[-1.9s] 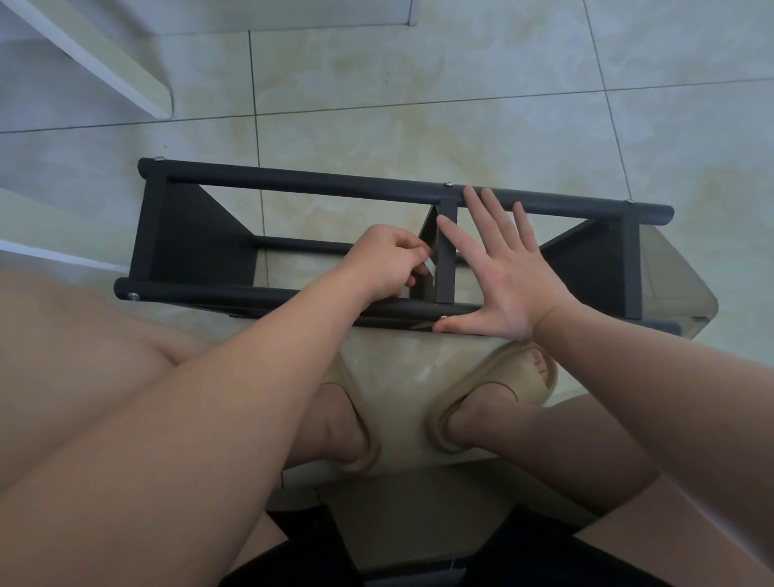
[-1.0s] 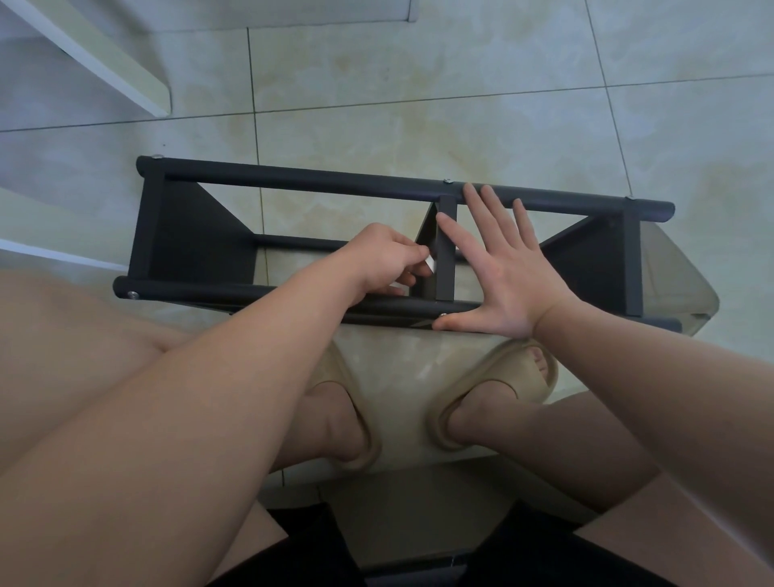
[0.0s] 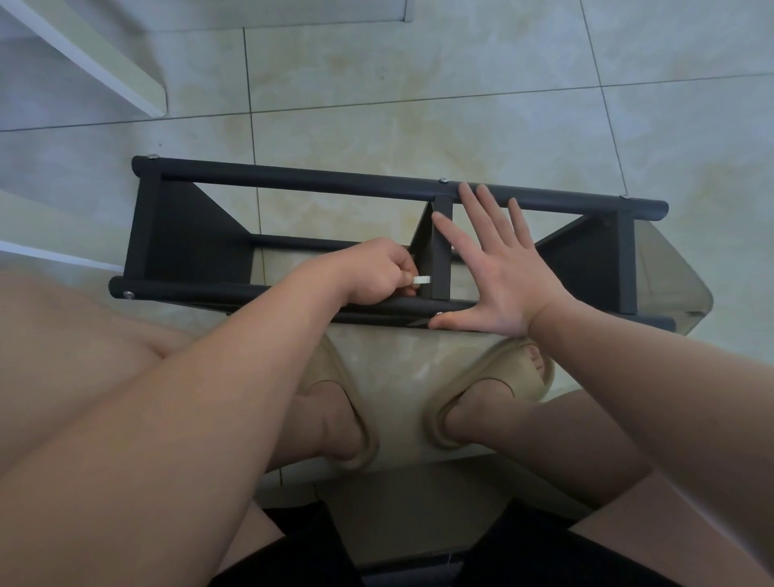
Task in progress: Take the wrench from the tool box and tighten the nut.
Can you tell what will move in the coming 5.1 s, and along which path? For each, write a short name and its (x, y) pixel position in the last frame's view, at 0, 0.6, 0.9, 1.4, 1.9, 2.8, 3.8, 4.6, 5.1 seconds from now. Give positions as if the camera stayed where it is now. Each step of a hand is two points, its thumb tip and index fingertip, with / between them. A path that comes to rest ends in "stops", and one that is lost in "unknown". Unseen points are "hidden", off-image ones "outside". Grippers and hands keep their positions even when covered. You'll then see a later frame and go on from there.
small silver wrench: (420, 280) (415, 275) (425, 269) (424, 252) (425, 256) (423, 266) (419, 279) (423, 251) (426, 254)
left hand: (407, 276)/(415, 290) (406, 270)/(412, 278) (422, 257)/(428, 265) (426, 240)/(425, 245) (422, 239)/(422, 245) (414, 253)/(423, 265) (408, 278)/(415, 285) (426, 249)/(431, 244) (425, 243)/(430, 252)

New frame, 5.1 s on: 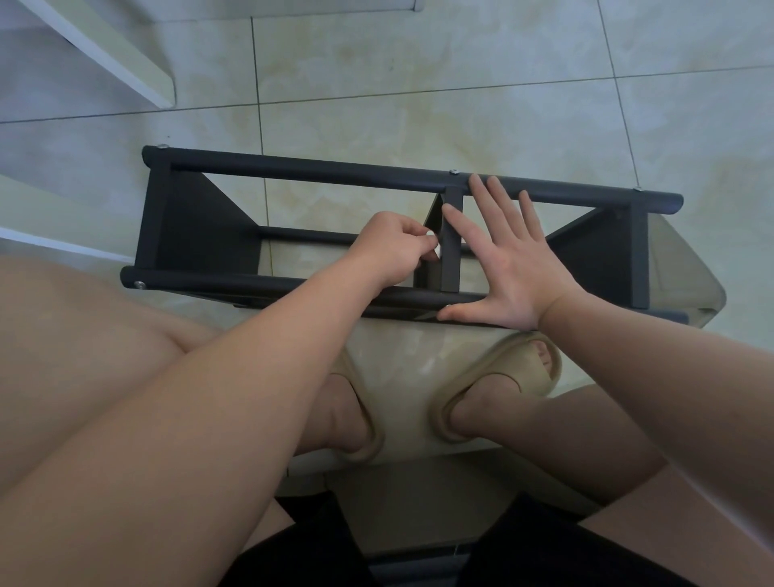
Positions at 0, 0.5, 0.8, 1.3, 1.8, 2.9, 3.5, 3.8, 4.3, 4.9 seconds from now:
small silver wrench: (435, 247) (435, 251) (434, 256) (433, 261) (429, 266) (431, 261) (433, 241) (435, 250) (434, 255) (432, 261)
left hand: (434, 236)/(440, 246) (433, 238)/(433, 240) (429, 244)/(435, 252) (418, 250)/(430, 261) (415, 259)/(425, 271) (426, 251)/(436, 256) (435, 234)/(429, 235) (438, 240)/(433, 242) (430, 239)/(431, 247) (420, 251)/(430, 262)

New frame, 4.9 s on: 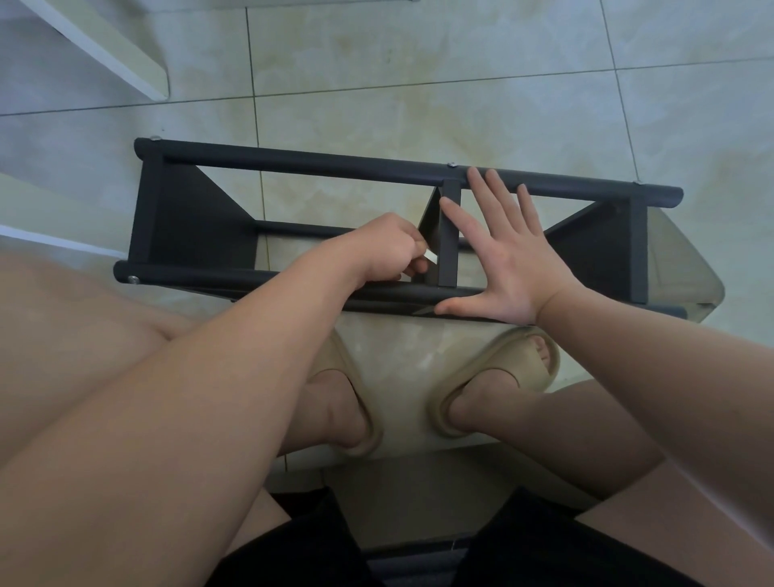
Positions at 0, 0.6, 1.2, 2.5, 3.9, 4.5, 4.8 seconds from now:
small silver wrench: (429, 255) (428, 261) (428, 272) (406, 105) (382, 190) (392, 211) (399, 213)
black three-tier shelf: (428, 229) (428, 230) (427, 231) (431, 196) (410, 156) stops
left hand: (418, 245)/(427, 257) (415, 254)/(423, 267) (417, 272)/(418, 279) (376, 111)/(379, 114) (369, 174)/(366, 181) (385, 208)/(388, 205) (393, 205)/(394, 205)
right hand: (433, 302)/(447, 198) (433, 301)/(448, 196) (433, 302)/(447, 197) (487, 138)/(506, 142) (411, 233)/(424, 163) (402, 240)/(414, 170) (403, 237)/(415, 172)

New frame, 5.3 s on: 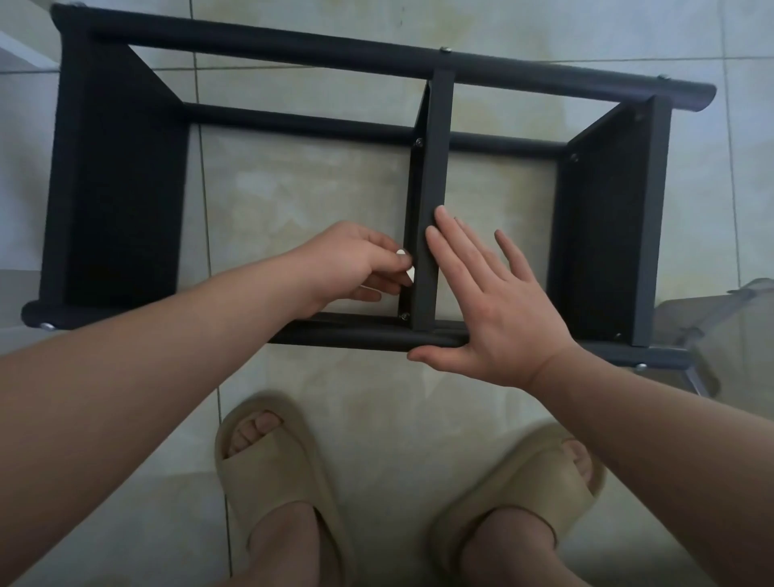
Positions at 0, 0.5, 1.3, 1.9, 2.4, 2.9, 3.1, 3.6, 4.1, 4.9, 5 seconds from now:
small silver wrench: (408, 266) (409, 275) (408, 279) (403, 293) (399, 304) (396, 305) (401, 295) (408, 290) (407, 263) (410, 268) (410, 274)
left hand: (410, 259)/(411, 265) (410, 267)/(412, 275) (409, 269)/(409, 277) (392, 286)/(395, 298) (385, 303)/(388, 311) (385, 303)/(391, 306) (395, 290)/(402, 290) (411, 279)/(412, 285) (413, 259)/(414, 263) (410, 261)/(417, 265) (410, 264)/(414, 272)

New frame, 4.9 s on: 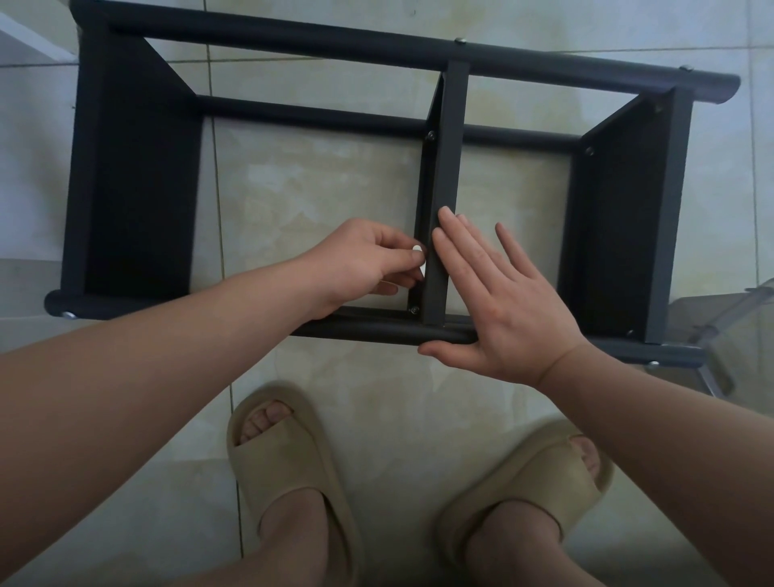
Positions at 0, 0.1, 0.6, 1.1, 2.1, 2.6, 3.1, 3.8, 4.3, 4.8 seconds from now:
small silver wrench: (421, 261) (421, 267) (415, 279) (409, 294) (417, 285) (418, 257) (419, 267) (413, 282) (409, 298) (408, 294)
left hand: (421, 255)/(428, 259) (421, 258)/(425, 265) (410, 268)/(414, 283) (397, 292)/(400, 300) (421, 269)/(423, 273) (420, 253)/(420, 253) (423, 262)/(422, 263) (406, 271)/(409, 283) (395, 299)/(399, 309) (402, 291)/(407, 287)

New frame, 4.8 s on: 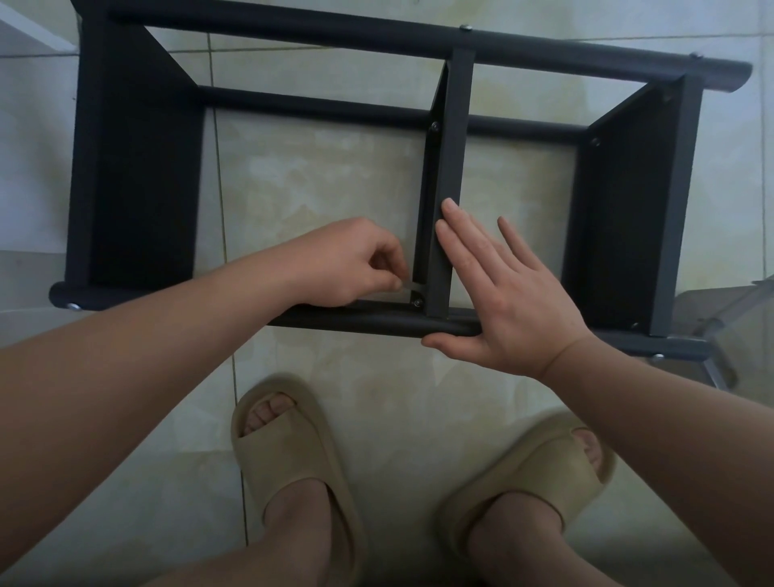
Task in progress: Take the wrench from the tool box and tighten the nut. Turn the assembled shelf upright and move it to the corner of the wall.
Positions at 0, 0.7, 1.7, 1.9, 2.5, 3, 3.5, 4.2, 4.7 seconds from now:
small silver wrench: (411, 286) (420, 251) (416, 273) (417, 278) (415, 289) (399, 294) (536, 271) outside hidden
left hand: (405, 283)/(411, 279) (423, 243)/(425, 247) (415, 263)/(416, 277) (408, 267)/(409, 280) (404, 291)/(405, 301) (393, 293)/(386, 303) (514, 264)/(513, 272) outside outside/(771, 365)
right hand: (423, 329)/(447, 221) (422, 330)/(445, 223) (423, 330)/(446, 223) (423, 330)/(446, 223) (423, 330)/(446, 223) (423, 335)/(442, 225) (634, 321)/(640, 237) outside outside

